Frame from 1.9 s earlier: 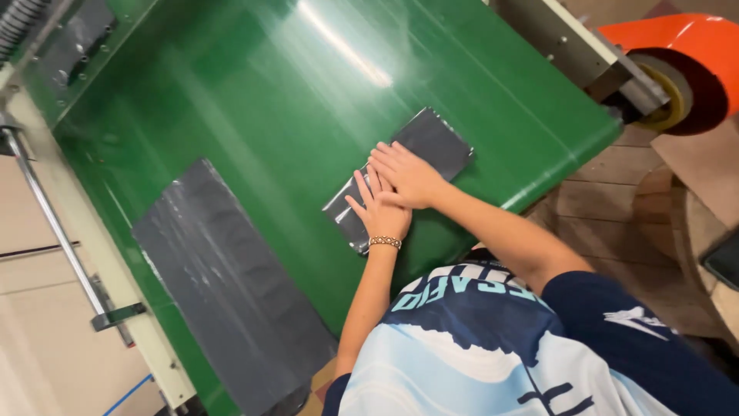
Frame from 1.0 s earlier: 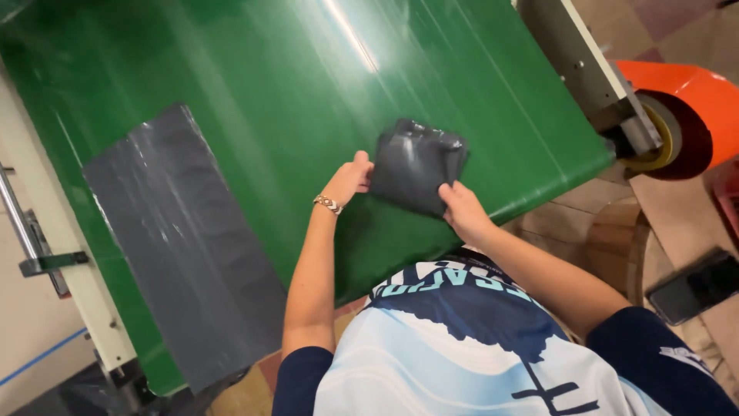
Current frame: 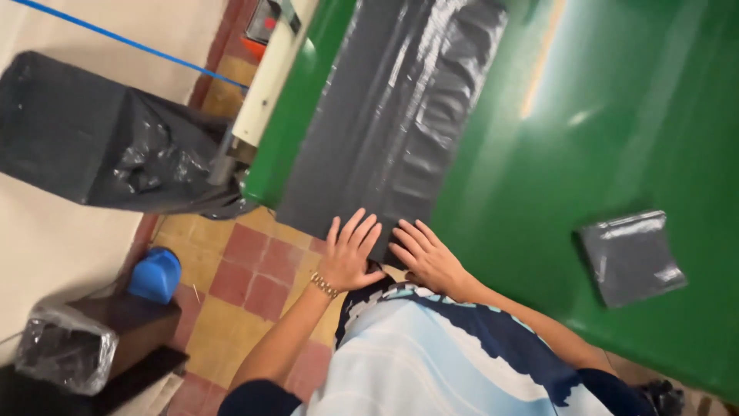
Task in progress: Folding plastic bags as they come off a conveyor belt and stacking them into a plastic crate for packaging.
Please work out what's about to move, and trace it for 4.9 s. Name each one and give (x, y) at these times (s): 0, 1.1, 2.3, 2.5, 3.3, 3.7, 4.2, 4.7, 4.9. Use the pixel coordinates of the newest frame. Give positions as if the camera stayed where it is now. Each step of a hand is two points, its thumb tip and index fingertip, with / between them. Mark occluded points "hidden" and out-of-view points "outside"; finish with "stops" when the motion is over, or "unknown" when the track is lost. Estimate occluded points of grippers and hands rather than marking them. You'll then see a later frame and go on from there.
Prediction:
dark gray plastic bag: (393, 121) (425, 83) (403, 101) (398, 108) (397, 129) (396, 140) (404, 146) (580, 233) (618, 247)
left hand: (387, 268)/(382, 223) outside (375, 72)/(366, 36) (407, 95)/(403, 55) (354, 172)/(348, 165) (366, 116)/(365, 128) (396, 134)/(393, 128) (588, 219)/(579, 203) (640, 236)/(625, 222)
right hand: (409, 276)/(396, 245) (489, 10)/(503, 10) (406, 109)/(419, 84) (388, 92)/(413, 59) (354, 173)/(355, 148) (410, 165)/(407, 163) (423, 164)/(431, 163) (653, 289)/(698, 290) (694, 297)/outside

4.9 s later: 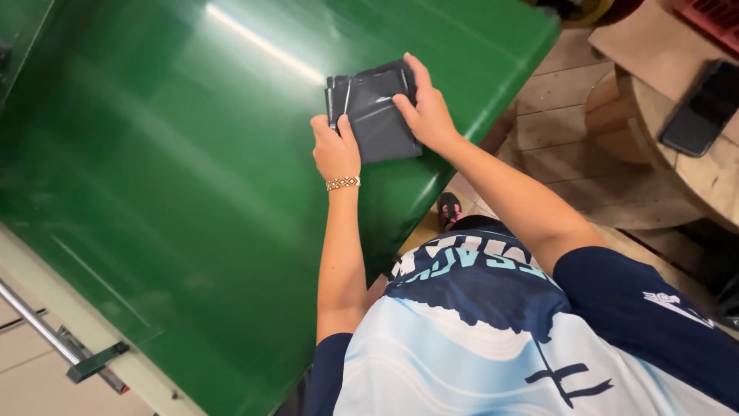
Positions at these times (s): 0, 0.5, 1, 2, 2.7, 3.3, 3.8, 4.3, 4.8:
dark gray plastic bag: (373, 113) (379, 97) (377, 109) (504, 244) outside outside hidden hidden hidden
dark gray plastic bag: hidden hidden outside outside outside outside outside outside (315, 93)
left hand: (340, 118)/(329, 123) (359, 102)/(329, 91) (361, 111)/(332, 96) (499, 226)/(503, 210) (553, 188)/(553, 191) (517, 226)/(512, 221) (541, 209)/(538, 206) (395, 285)/(390, 277) (357, 197)/(349, 192)
right hand: (395, 96)/(406, 56) (373, 119)/(364, 85) (377, 134)/(365, 101) (513, 241)/(501, 219) outside outside outside (415, 116)/(409, 103) (416, 91)/(423, 74)

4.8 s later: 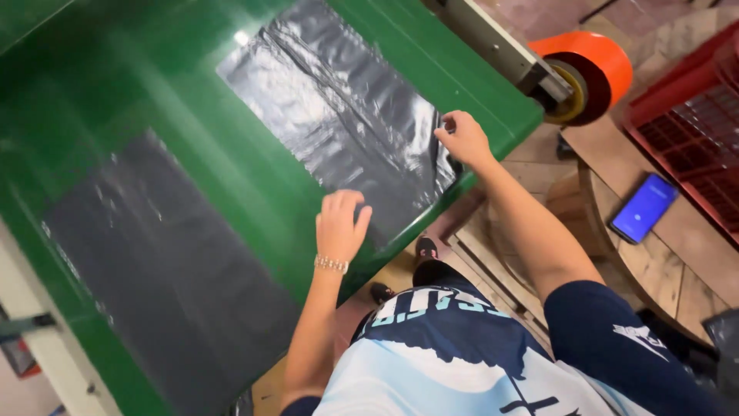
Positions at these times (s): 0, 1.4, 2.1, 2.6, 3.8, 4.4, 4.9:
dark gray plastic bag: (341, 116) (359, 136) (369, 130) (373, 128) (320, 107) (323, 97) (337, 113)
left hand: (369, 208)/(362, 202) (460, 173)/(430, 142) (469, 181)/(436, 142) (470, 195)/(445, 148) (245, 124)/(267, 128) (284, 100)/(268, 99) (254, 141)/(272, 135)
right hand: (435, 133)/(443, 122) (642, 230)/(660, 237) (666, 246)/(669, 241) (497, 190)/(504, 184) (336, 26)/(328, 43) (329, 45)/(325, 33) (378, 79)/(368, 74)

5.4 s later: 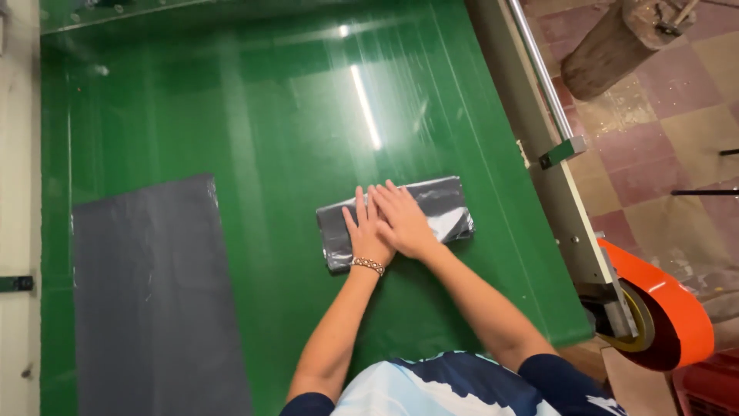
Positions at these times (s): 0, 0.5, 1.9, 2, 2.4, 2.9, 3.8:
dark gray plastic bag: (395, 223) (401, 222) (403, 257) stops
dark gray plastic bag: (158, 306) (158, 306) (138, 332) (144, 334) (103, 360) (169, 252) (176, 257)
left hand: (396, 225)/(379, 196) (368, 268)/(359, 269) outside outside outside (69, 257)/(56, 251) (101, 250)/(78, 237)
right hand: (380, 222)/(378, 194) (398, 270)/(384, 238) outside outside outside (176, 211)/(188, 211) (188, 197)/(204, 176)

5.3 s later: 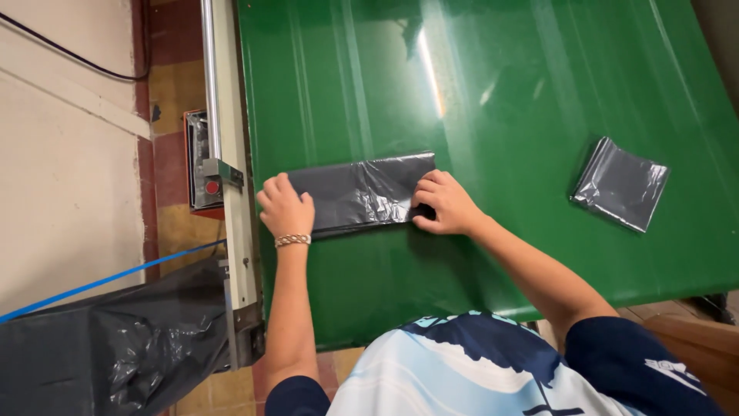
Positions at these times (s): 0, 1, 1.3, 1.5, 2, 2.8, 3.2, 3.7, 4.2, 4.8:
dark gray plastic bag: (356, 194) (378, 211) (403, 224) (404, 220) (415, 225) (435, 237) (594, 234) (702, 254) (698, 166) (674, 191)
left hand: (308, 197)/(288, 176) (355, 265)/(343, 265) (366, 198)/(381, 225) (369, 196)/(367, 207) (382, 208)/(370, 196) (398, 209)/(380, 201) (519, 227)/(507, 213) (607, 228)/(598, 215) (612, 145)/(597, 135) (601, 167)/(581, 156)
right hand: (410, 217)/(413, 206) (365, 267)/(348, 241) (408, 258)/(403, 259) (418, 227)/(411, 225) (417, 229)/(410, 226) (434, 239)/(424, 234) (560, 238)/(558, 227) (657, 256)/(662, 226) (665, 176)/(672, 157) (648, 186)/(666, 159)

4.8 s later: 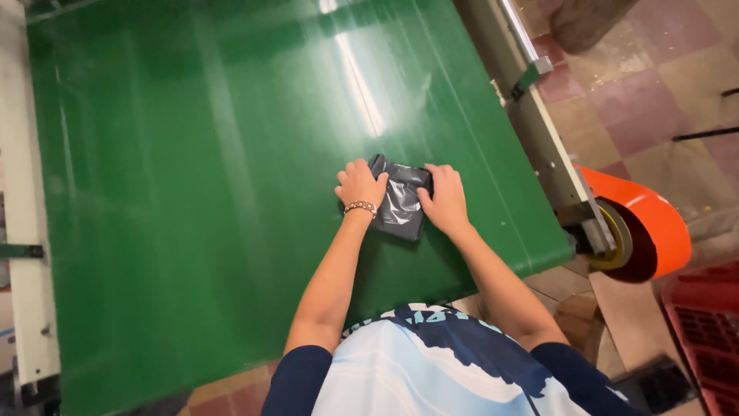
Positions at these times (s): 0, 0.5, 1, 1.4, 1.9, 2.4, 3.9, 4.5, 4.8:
dark gray plastic bag: (398, 199) (478, 366) outside outside outside outside hidden hidden hidden
dark gray plastic bag: outside outside outside outside outside outside (352, 177) (363, 165) (355, 163)
left hand: (387, 176)/(366, 169) (443, 303)/(438, 279) (483, 415)/(484, 391) outside outside (417, 361)/(410, 342) (278, 149)/(276, 147) (296, 130)/(285, 119) (298, 146)/(323, 153)
right hand: (418, 190)/(425, 162) (449, 321)/(452, 293) outside outside outside (496, 303)/(512, 291) (444, 102)/(420, 131) (388, 113)/(395, 89) (386, 110)/(388, 101)

